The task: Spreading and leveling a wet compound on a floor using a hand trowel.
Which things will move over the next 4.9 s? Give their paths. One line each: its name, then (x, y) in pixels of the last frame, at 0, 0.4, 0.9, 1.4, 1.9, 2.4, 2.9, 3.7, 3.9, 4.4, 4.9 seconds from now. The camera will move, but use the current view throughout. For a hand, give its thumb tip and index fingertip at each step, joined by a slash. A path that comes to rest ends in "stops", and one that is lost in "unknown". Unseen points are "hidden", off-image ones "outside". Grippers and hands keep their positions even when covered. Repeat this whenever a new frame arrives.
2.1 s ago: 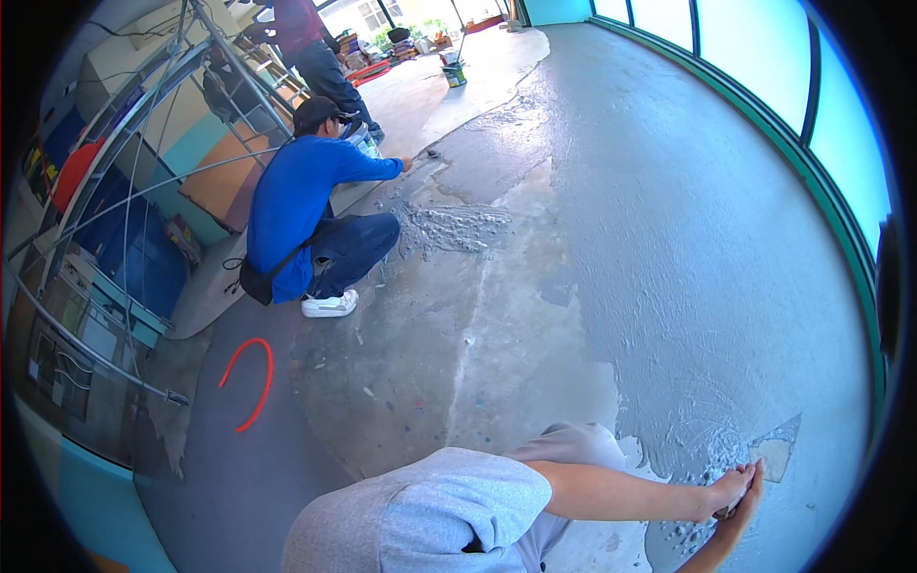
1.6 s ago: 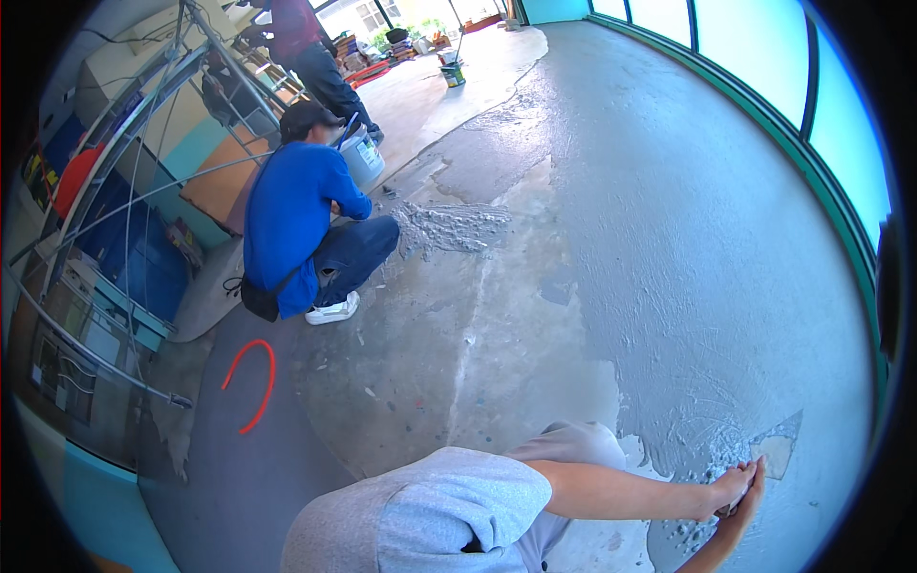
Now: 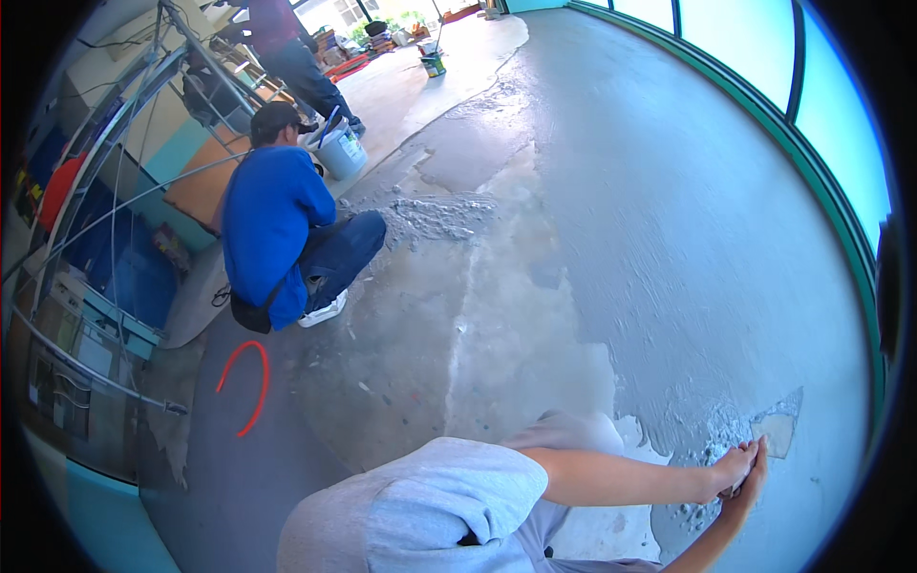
pointed steel trowel with pale wooden handle: (771, 435) (772, 413) (781, 474) (765, 533) (696, 511) (688, 532) outside (681, 550) (662, 568) outside outside
left hand: (755, 443)/(757, 459) (761, 454)/(761, 457) (760, 506)/(760, 500) outside/(719, 572) (649, 533)/(650, 513) (672, 526)/(664, 520) outside/(633, 555) (658, 555)/(657, 534) (643, 565)/(640, 549) outside outside
right hand: (770, 443)/(752, 443) (780, 437)/(760, 441) (772, 497)/(766, 485) (725, 548)/(720, 541) (664, 502)/(664, 499) (678, 520)/(676, 517) (635, 568)/(636, 561) (663, 550)/(663, 543) (648, 561)/(649, 555) outside outside

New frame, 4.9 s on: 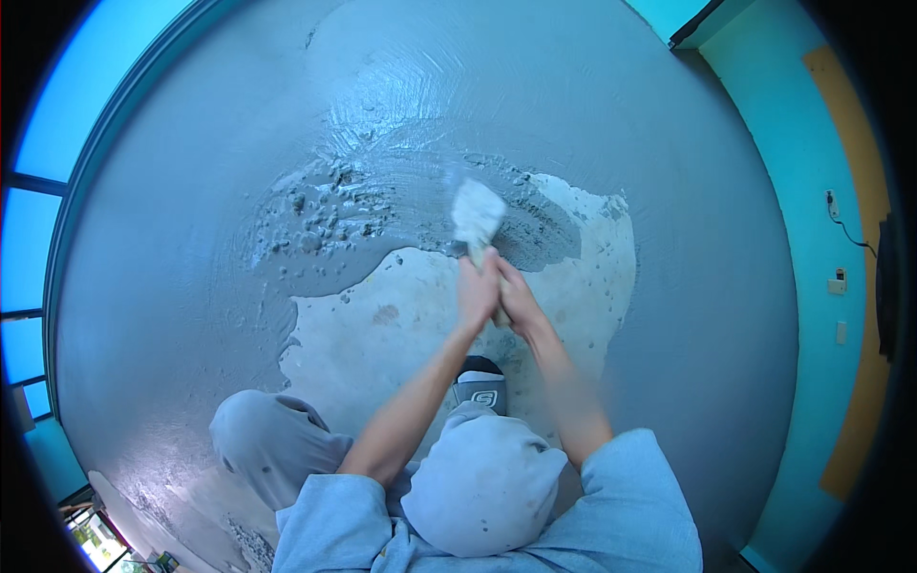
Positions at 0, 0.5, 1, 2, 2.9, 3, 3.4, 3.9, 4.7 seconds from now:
pointed steel trowel with pale wooden handle: (476, 223) (568, 240) (534, 271) (610, 304) (467, 225) (513, 224) (622, 282) (619, 259) (613, 300)
left hand: (491, 252)/(479, 263) (571, 264)/(553, 269) (530, 313)/(513, 317) (607, 328)/(585, 330) (468, 251)/(473, 263) (516, 250)/(513, 262) (621, 307)/(598, 306) (610, 284)/(595, 266) (565, 343)/(551, 339)
right hand: (490, 265)/(477, 258) (569, 274)/(557, 269) (526, 324)/(521, 312) (600, 341)/(587, 331) (470, 262)/(461, 255) (520, 260)/(509, 254) (615, 316)/(600, 306) (604, 290)/(589, 273) (593, 350)/(591, 345)

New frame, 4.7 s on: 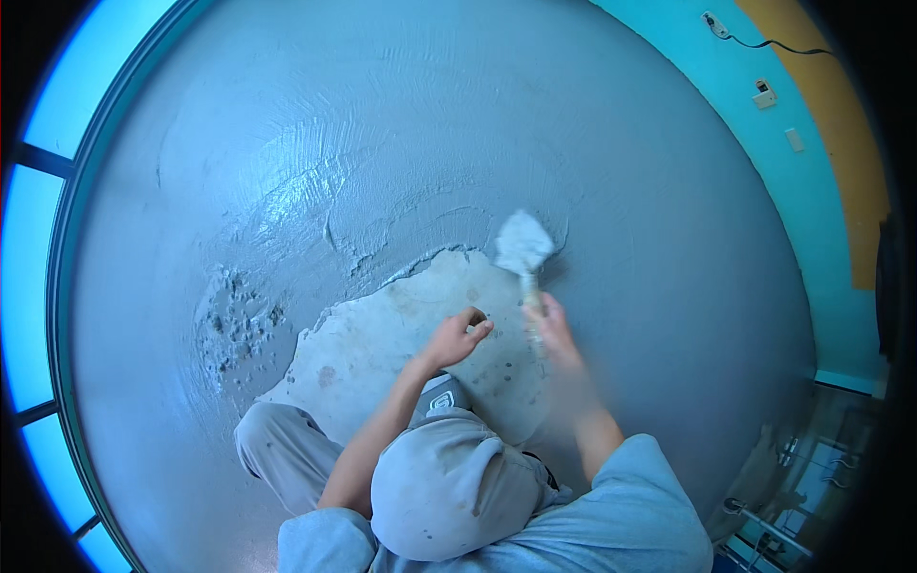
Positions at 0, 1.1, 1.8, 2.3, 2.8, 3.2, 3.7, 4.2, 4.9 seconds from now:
pointed steel trowel with pale wooden handle: (524, 249) (389, 299) (543, 255) (356, 301) (576, 261) (541, 182) (329, 198) (317, 352) (218, 284)
left hand: (487, 320)/(479, 319) (413, 331)/(430, 325) (455, 311)/(456, 307) (428, 341)/(436, 340) (487, 384)/(488, 388) (474, 370)/(477, 372) (468, 362)/(473, 361) (449, 368)/(453, 367) (320, 457)/(321, 456)
right hand: (528, 307)/(527, 302) (420, 332)/(422, 315) (545, 274)/(548, 277) (391, 309)/(398, 294) (579, 286)/(578, 291) (548, 194)/(549, 208) (346, 203)/(367, 202) (345, 345)/(352, 324) (248, 275)/(247, 269)

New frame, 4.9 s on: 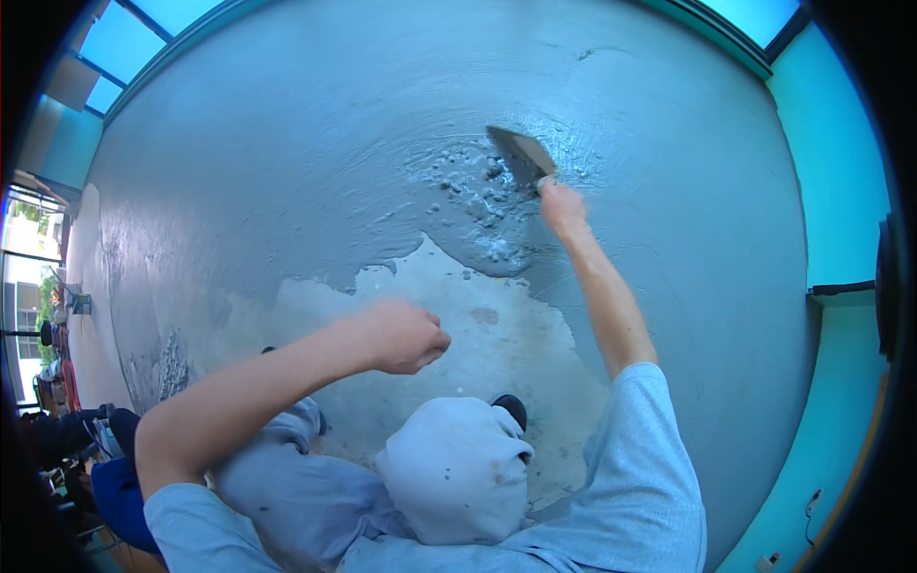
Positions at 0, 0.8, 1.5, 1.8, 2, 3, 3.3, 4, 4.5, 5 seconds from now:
pointed steel trowel with pale wooden handle: (529, 159) (545, 283) (494, 325) (410, 296) (328, 257) (382, 325) (394, 336) (512, 416) (346, 238) (464, 247)
left hand: (430, 356)/(425, 352) (380, 397)/(381, 394) (350, 438)/(361, 441) (340, 460)/(357, 461) (331, 459)/(347, 462) (378, 476)/(385, 472) (377, 475)/(384, 471) (444, 442)/(428, 426) (371, 250)/(380, 253) (456, 281)/(462, 284)
right hand: (551, 194)/(553, 190) (565, 328)/(565, 310) (507, 394)/(512, 373) (399, 360)/(412, 351) (338, 294)/(341, 296) (376, 382)/(390, 376) (397, 377)/(400, 374) (499, 441)/(494, 429) (360, 263)/(368, 250) (460, 279)/(479, 270)

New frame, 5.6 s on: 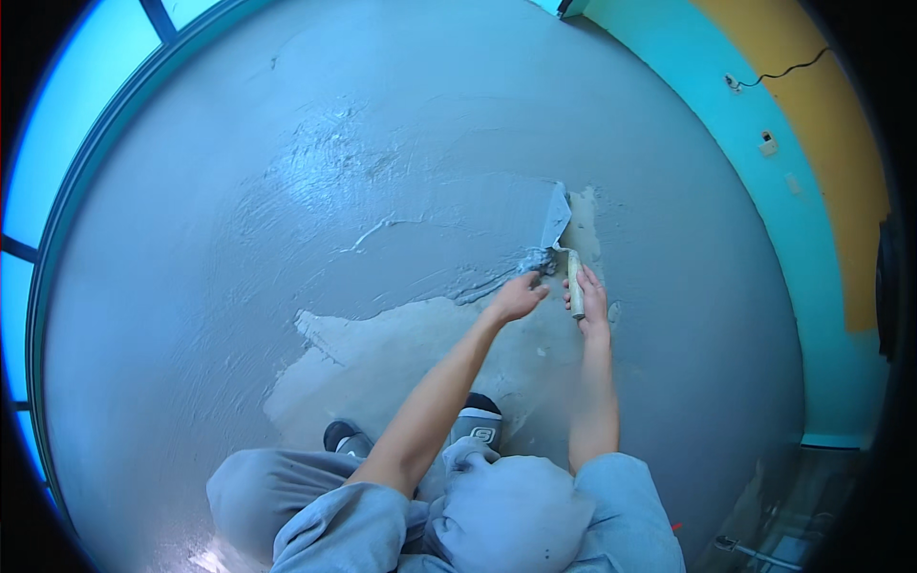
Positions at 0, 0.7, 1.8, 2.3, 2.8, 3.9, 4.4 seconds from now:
pointed steel trowel with pale wooden handle: (559, 236) (593, 222) (576, 264) (514, 321) (327, 338) (547, 324) (493, 346)
left hand: (547, 286)/(537, 275) (499, 295)/(494, 289) (443, 179)/(444, 170) (373, 166)/(377, 165) (368, 173)/(372, 178) (483, 357)/(503, 351) (390, 410)/(399, 399)
right hand: (580, 273)/(578, 264) (615, 251)/(609, 246) (583, 313)/(586, 300) (521, 390)/(531, 368) (333, 355)/(337, 357) (552, 369)/(542, 363) (517, 383)/(518, 374)

